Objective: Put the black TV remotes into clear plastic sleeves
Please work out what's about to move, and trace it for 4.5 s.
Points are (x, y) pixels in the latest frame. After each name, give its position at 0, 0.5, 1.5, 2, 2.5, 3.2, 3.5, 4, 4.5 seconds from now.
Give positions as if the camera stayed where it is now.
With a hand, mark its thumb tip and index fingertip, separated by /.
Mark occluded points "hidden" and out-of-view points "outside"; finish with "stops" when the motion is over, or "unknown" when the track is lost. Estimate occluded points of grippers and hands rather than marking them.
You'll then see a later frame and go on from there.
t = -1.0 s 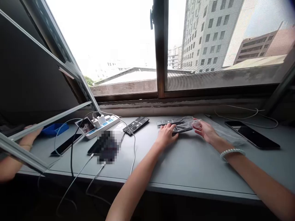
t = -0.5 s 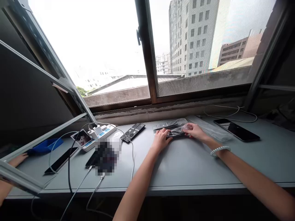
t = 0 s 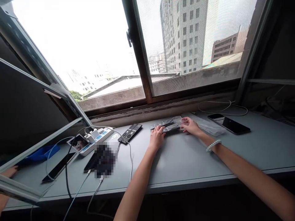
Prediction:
black TV remote: (132, 134) (132, 134) (134, 134) (139, 134) (141, 134) (147, 127) (150, 125) (145, 123) (162, 126)
clear plastic sleeve: (208, 126) (208, 126) (208, 126) (208, 126) (208, 126) (201, 126) (200, 125) (189, 119) (175, 138)
left hand: (165, 133)/(166, 128) (164, 132)/(166, 131) (145, 133)/(137, 130) (147, 133)/(142, 129) (144, 134)/(140, 129) (152, 127)/(146, 122) (155, 127)/(150, 120) (151, 124)/(143, 118) (168, 129)/(163, 119)
right hand: (181, 126)/(181, 121) (187, 122)/(185, 118) (182, 127)/(179, 127) (184, 123)/(181, 122) (197, 124)/(194, 121) (198, 121)/(196, 119) (197, 124)/(197, 120) (188, 116)/(187, 113) (175, 122)/(173, 116)

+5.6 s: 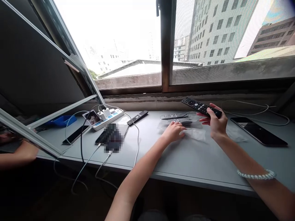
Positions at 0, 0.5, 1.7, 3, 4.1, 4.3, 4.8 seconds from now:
black TV remote: (201, 108) (198, 107) (191, 109) (209, 110) (198, 118) (192, 120) (179, 125)
clear plastic sleeve: (184, 131) (169, 122) (162, 127) (165, 124) (162, 127) (159, 127) (161, 125)
left hand: (185, 134)/(187, 131) (168, 120)/(172, 117) (174, 120)/(173, 122) (175, 125)/(175, 116) (180, 129)/(177, 124) (180, 128)/(176, 124) (179, 126)/(178, 122)
right hand: (206, 109)/(209, 104) (199, 110)/(202, 104) (204, 116)/(191, 116) (225, 105)/(225, 101) (207, 109)/(210, 109) (199, 114)/(202, 113) (184, 126)/(180, 122)

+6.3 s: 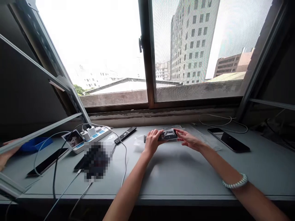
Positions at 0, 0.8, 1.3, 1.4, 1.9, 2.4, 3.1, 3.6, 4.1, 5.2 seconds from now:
black TV remote: (162, 136) (157, 143) (155, 147) (155, 147) (164, 142) (169, 140) (169, 140) stops
black TV remote: (125, 135) (125, 135) (125, 135) (125, 135) (125, 135) (125, 135) (125, 135) (125, 135) (135, 137) (173, 135)
clear plastic sleeve: (156, 139) (161, 142) (159, 145) (159, 145) (167, 141) (171, 138) (172, 140) stops
clear plastic sleeve: (206, 138) (206, 138) (206, 138) (206, 138) (206, 138) (206, 138) (207, 138) (176, 128) (169, 156) (174, 154)
left hand: (165, 139)/(164, 132) (173, 145)/(173, 135) (173, 144)/(172, 134) (173, 145)/(171, 133) (173, 145)/(170, 132) (170, 143)/(159, 132) (169, 142)/(158, 130) (134, 135)/(125, 133) (138, 138)/(133, 135) (173, 141)/(171, 133)
right hand: (175, 132)/(171, 129) (173, 142)/(169, 138) (175, 132)/(171, 137) (172, 135)/(170, 141) (176, 133)/(177, 136) (186, 133)/(186, 133) (199, 138)/(195, 135) (179, 132)/(177, 130) (172, 159)/(170, 157) (178, 128)/(176, 132)

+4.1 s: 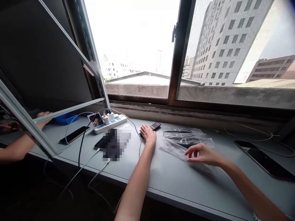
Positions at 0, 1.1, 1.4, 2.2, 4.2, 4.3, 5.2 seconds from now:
black TV remote: (151, 130) (196, 136) (204, 132) (207, 124) (215, 135) (215, 136) (204, 138)
clear plastic sleeve: (188, 157) (192, 156) (192, 156) (176, 142) (172, 137) (172, 136) (164, 136)
left hand: (153, 131)/(147, 127) (192, 142)/(190, 134) (204, 152)/(196, 143) (186, 138)/(187, 137) (175, 138)/(184, 134) (175, 139)/(184, 132) (184, 144)/(182, 139)
right hand: (188, 160)/(186, 158) (202, 130)/(197, 134) (212, 127)/(205, 128) (205, 129)/(205, 122) (233, 129)/(227, 129) (234, 130)/(228, 129) (208, 130)/(211, 133)

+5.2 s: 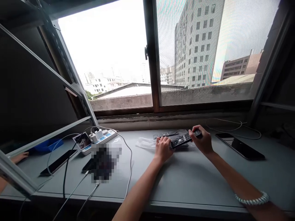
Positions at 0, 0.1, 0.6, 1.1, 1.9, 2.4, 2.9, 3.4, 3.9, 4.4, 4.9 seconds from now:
black TV remote: (185, 139) (183, 140) (174, 144) (171, 145) (172, 146) (177, 133) (172, 138) (165, 146) (163, 147) (167, 148) (174, 147)
clear plastic sleeve: (154, 144) (155, 144) (155, 143) (154, 144) (154, 145) (159, 142) (162, 144) (166, 146) (166, 146) (170, 146) (177, 146)
left hand: (174, 149)/(171, 144) (174, 148)/(171, 144) (170, 146)/(169, 143) (175, 148)/(171, 144) (180, 151)/(175, 137) (171, 140)/(167, 132) (175, 143)/(173, 134) (180, 148)/(177, 138) (182, 147)/(177, 134) (182, 151)/(176, 134) (175, 153)/(176, 142)
right hand: (189, 131)/(193, 133) (185, 134)/(190, 135) (179, 143)/(178, 142) (176, 150)/(173, 141) (179, 146)/(172, 138) (193, 126)/(182, 126) (185, 131)/(179, 134) (179, 141)/(176, 139) (183, 132)/(178, 137) (182, 139)/(181, 141) (185, 139)/(188, 139)

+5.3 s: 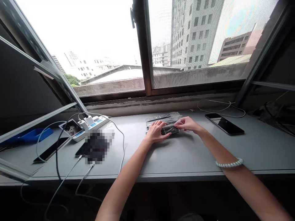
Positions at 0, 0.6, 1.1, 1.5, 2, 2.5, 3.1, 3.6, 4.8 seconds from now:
left hand: (171, 134)/(168, 125) (156, 123)/(151, 118) (159, 124)/(154, 120) (158, 124)/(155, 120) (146, 124)/(144, 118) (142, 119)/(142, 115) (145, 122)/(143, 117) (176, 135)/(171, 123) (172, 136)/(159, 121)
right hand: (174, 126)/(177, 127) (177, 128)/(180, 124) (166, 133)/(164, 123) (163, 134)/(163, 123) (173, 118)/(173, 116) (180, 115)/(181, 121) (174, 121)/(177, 125) (178, 114)/(178, 120) (180, 113)/(179, 119)

